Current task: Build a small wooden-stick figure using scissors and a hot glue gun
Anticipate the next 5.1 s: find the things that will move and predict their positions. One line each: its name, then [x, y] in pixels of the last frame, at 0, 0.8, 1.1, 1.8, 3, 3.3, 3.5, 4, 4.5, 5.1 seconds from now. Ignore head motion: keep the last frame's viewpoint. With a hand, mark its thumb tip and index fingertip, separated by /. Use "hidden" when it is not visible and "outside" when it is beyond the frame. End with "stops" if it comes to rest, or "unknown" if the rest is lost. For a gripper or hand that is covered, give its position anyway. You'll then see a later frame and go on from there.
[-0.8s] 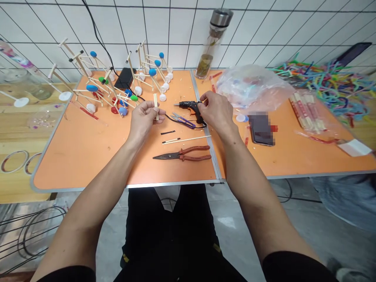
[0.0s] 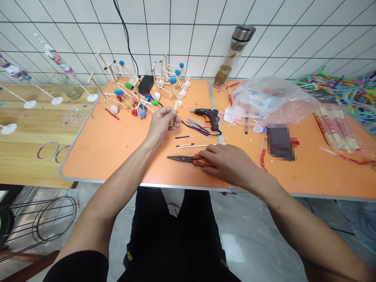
short wooden stick piece: [175, 112] [176, 113] [178, 110] [191, 98] [187, 107] [182, 114] [183, 113] [186, 109] [190, 110] [192, 112]
red-handled pliers: [195, 161] [217, 97] [209, 101] [204, 105] [199, 111] [197, 111] [197, 111] [196, 112] [201, 112] [204, 115]
left hand: [180, 108]/[175, 114] [182, 109]/[177, 113] [180, 112]/[178, 113] [196, 96]/[192, 102] [192, 105]/[190, 110] [191, 105]/[188, 111] [191, 108]/[189, 112] [192, 109]/[189, 113] [198, 106]/[192, 114] [200, 109]/[195, 115]
right hand: [200, 164]/[202, 160] [211, 107]/[206, 118] [205, 108]/[200, 115] [201, 115]/[198, 119] [200, 120]/[195, 122] [199, 120]/[199, 126] [199, 120]/[199, 127] [198, 121]/[198, 127] [201, 121]/[201, 124] [201, 123]/[205, 128]

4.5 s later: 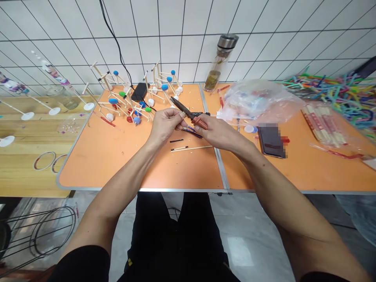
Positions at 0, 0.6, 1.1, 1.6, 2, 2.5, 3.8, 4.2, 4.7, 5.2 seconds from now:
short wooden stick piece: [182, 115] [183, 117] [183, 116] [174, 114] [174, 115] [172, 115] [164, 111] [116, 105] [122, 99] [122, 100]
red-handled pliers: [192, 117] [196, 119] [213, 114] [201, 166] [197, 166] stops
thin stick with black tips: [179, 148] [179, 148] [179, 148] [179, 148] [179, 148] [179, 148] [187, 112] stops
left hand: [189, 112]/[184, 118] [190, 114]/[187, 119] [191, 111]/[185, 117] [182, 107]/[176, 108] [180, 108]/[176, 109] [177, 108]/[174, 110] [169, 108]/[163, 111] [119, 103]/[116, 107] [126, 100]/[125, 105] [128, 103]/[129, 105]
right hand: [193, 125]/[194, 127] [194, 127]/[197, 131] [210, 126]/[211, 130] [206, 172]/[204, 165] [202, 169]/[199, 163] [186, 142]/[188, 148] [187, 119]/[186, 116] [192, 119]/[186, 117] stops

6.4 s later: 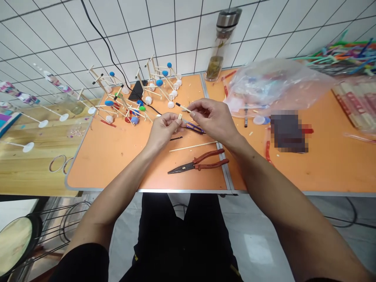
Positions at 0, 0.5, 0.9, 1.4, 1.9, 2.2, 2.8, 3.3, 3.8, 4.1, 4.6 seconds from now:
thin stick with black tips: [183, 108] [180, 113] [180, 113] [180, 114] [180, 113] [180, 114] [180, 114] [181, 113] [184, 115] [183, 137] [187, 139]
left hand: [188, 118]/[181, 121] [185, 120]/[185, 117] [185, 121]/[184, 117] [186, 122]/[185, 118] [186, 121]/[185, 118] [187, 121]/[185, 118] [185, 122]/[185, 120] [185, 121]/[184, 120] [184, 118]/[182, 119] [181, 114]/[179, 117] [181, 121]/[185, 120]
right hand: [189, 113]/[186, 113] [186, 116]/[184, 116] [186, 116]/[184, 117] [187, 118]/[183, 118] [186, 117]/[183, 118] [186, 117]/[183, 118] [187, 118]/[183, 119] [188, 116]/[185, 117] [191, 118]/[187, 120] [190, 130]/[188, 134] [177, 116]/[184, 118]

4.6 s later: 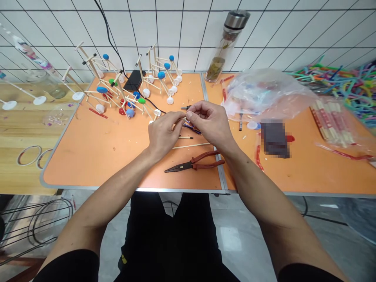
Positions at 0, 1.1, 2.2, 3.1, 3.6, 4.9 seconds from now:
short wooden stick piece: [184, 118] [172, 112] [180, 116] [177, 116] [176, 116] [160, 102]
red-handled pliers: [193, 164] [194, 164] [194, 122] [192, 119] [190, 119] [200, 130]
left hand: [183, 119]/[186, 118] [176, 116]/[175, 111] [184, 115]/[182, 117] [181, 114]/[179, 118] [179, 113]/[178, 118] [167, 97]/[164, 104]
right hand: [181, 113]/[188, 116] [199, 167]/[197, 159] [195, 131]/[196, 136] [193, 124]/[193, 128] [192, 124]/[192, 129] [201, 139]/[202, 139]

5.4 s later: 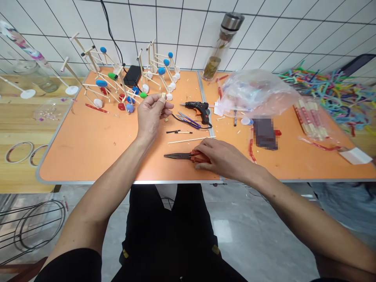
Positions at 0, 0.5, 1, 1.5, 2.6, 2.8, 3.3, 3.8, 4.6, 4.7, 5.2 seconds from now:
short wooden stick piece: [163, 98] [164, 101] [170, 106] [170, 107] [169, 106] [169, 105] [168, 103] stops
black hot glue gun: [199, 108] [199, 108] [199, 106] [198, 106] [207, 75] [204, 78] [208, 76] [198, 83] stops
left hand: [169, 91]/[165, 99] [172, 93]/[166, 101] [178, 100]/[171, 106] [176, 102]/[172, 104] [175, 100]/[171, 105] [176, 101]/[172, 105] [174, 99]/[171, 104] stops
right hand: [196, 162]/[197, 156] [201, 102]/[197, 107] [202, 116]/[205, 109] [205, 108]/[207, 98] [206, 92]/[210, 88] [199, 97]/[203, 90] [206, 83]/[205, 96] [199, 91]/[195, 94] [198, 92]/[195, 98] [198, 92]/[195, 99] [199, 92]/[197, 101]

